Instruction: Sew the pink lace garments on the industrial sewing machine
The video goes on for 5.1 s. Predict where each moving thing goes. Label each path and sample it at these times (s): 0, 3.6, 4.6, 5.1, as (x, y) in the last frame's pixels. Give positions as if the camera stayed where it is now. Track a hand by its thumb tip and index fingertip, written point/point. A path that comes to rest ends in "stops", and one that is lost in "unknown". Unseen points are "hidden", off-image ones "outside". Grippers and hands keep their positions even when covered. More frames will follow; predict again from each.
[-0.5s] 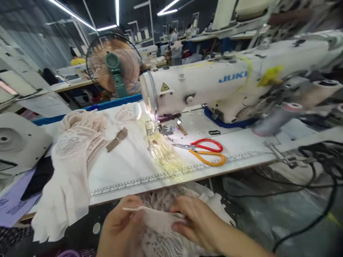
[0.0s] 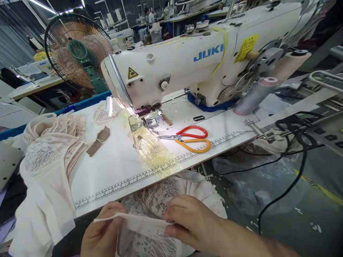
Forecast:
pink lace bra: (147, 236) (101, 210) (89, 206) (100, 191)
left hand: (123, 214)/(122, 214) (60, 158)/(57, 163) (83, 160)/(82, 164) (212, 117)/(218, 108)
right hand: (165, 231)/(163, 226) (182, 178)/(181, 175) (112, 181)/(113, 180) unknown

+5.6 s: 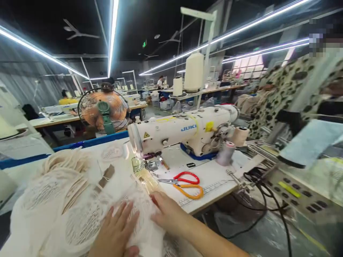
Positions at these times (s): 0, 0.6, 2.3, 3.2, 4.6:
pink lace bra: (113, 221) (104, 230) outside outside outside
red and orange scissors: (183, 184) (184, 190) (175, 164) stops
black razor blade: (191, 165) (191, 165) (161, 197) (120, 203) (122, 202)
left hand: (134, 244)/(138, 214) (137, 250)/(136, 217) (125, 239)/(120, 212) (121, 240)/(122, 216) (122, 239)/(125, 212)
right hand: (152, 221)/(148, 204) (195, 192)/(187, 190) (154, 200)/(158, 202) (121, 202)/(122, 208) (124, 201)/(125, 206)

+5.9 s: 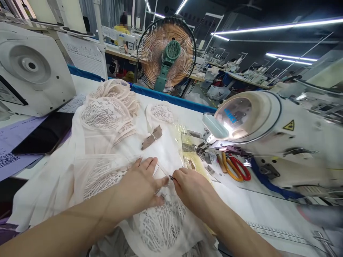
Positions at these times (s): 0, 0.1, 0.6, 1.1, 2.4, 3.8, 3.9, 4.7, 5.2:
pink lace bra: (137, 207) (138, 208) (132, 208) (132, 204) (123, 198) stops
black razor blade: (172, 178) (177, 181) (180, 188) (169, 178) (186, 196) (180, 193) (183, 194) (179, 192) (213, 223)
left hand: (164, 204)/(168, 179) (164, 203)/(167, 179) (173, 230)/(173, 188) (171, 232)/(173, 189) (174, 226)/(169, 187) (174, 240)/(178, 196) (173, 239)/(176, 196) (165, 234)/(177, 195) (171, 230)/(184, 203)
right hand: (181, 181)/(179, 189) (186, 184)/(186, 193) (187, 191)/(180, 193) (174, 180)/(171, 185) (193, 198)/(185, 201) (190, 195)/(186, 203) (194, 197)/(190, 205) (189, 197)/(184, 202) (215, 225)/(210, 230)

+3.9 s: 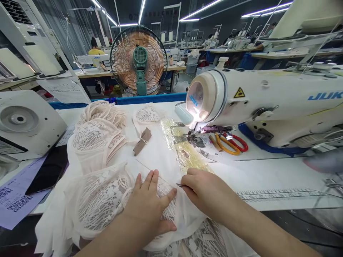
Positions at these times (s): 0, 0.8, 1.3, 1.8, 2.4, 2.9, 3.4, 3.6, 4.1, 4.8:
pink lace bra: (126, 203) (126, 204) (126, 206) (117, 201) (118, 201) (117, 201) (121, 201) (121, 202) (125, 200) (131, 198)
black razor blade: (180, 186) (176, 185) (207, 204) (174, 180) (183, 185) (191, 188) (186, 185) (181, 185) (202, 190) (215, 193)
left hand: (178, 231)/(176, 190) (171, 228)/(175, 189) (177, 222)/(184, 194) (177, 218)/(178, 187) (175, 217)/(179, 188) (174, 215)/(179, 188) (202, 234)/(190, 195) (201, 234)/(193, 196) (206, 236)/(195, 196) (222, 242)/(200, 198)
right hand: (189, 186)/(187, 195) (185, 187)/(183, 194) (209, 206)/(207, 212) (182, 182)/(179, 187) (193, 186)/(190, 192) (198, 188)/(197, 194) (194, 188)/(193, 194) (190, 187)/(191, 193) (213, 193)/(213, 201) (223, 195)/(223, 203)

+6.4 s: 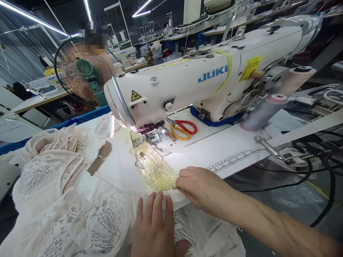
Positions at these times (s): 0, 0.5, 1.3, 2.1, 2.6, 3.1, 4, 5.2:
pink lace bra: (86, 227) (87, 223) (94, 217) (102, 214) (96, 216) (74, 244) (94, 232) (98, 232)
black razor blade: hidden hidden hidden hidden (202, 171) (207, 143) stops
thin pink elastic strip: hidden hidden hidden hidden hidden hidden (157, 170) (163, 159)
left hand: (187, 237)/(171, 199) (192, 231)/(181, 197) (190, 231)/(181, 196) (202, 226)/(191, 193) (201, 228)/(191, 195) (172, 243)/(165, 216) (161, 242)/(150, 207) (144, 225)/(144, 204)
right hand: (184, 188)/(186, 194) (186, 190)/(189, 196) (196, 186)/(197, 192) (203, 186)/(205, 190) (207, 170)/(204, 170) (205, 143)/(202, 146) (168, 167)/(167, 174) (174, 150)/(174, 156)

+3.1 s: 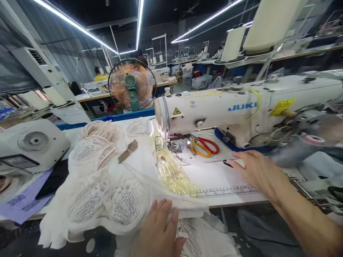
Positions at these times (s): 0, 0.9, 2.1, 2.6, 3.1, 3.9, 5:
pink lace bra: (110, 201) (114, 206) (118, 205) (117, 202) (141, 189) (151, 179) (148, 175)
thin pink elastic strip: hidden (175, 173) (183, 165) hidden hidden hidden hidden
left hand: (182, 233)/(178, 211) (168, 235)/(163, 202) (156, 214)/(158, 197) (153, 213)/(159, 197) (179, 210)/(184, 195) (151, 184)/(150, 168) (173, 172)/(169, 156)
right hand: (227, 162)/(223, 164) (186, 173)/(184, 179) (195, 159)/(194, 164) unknown

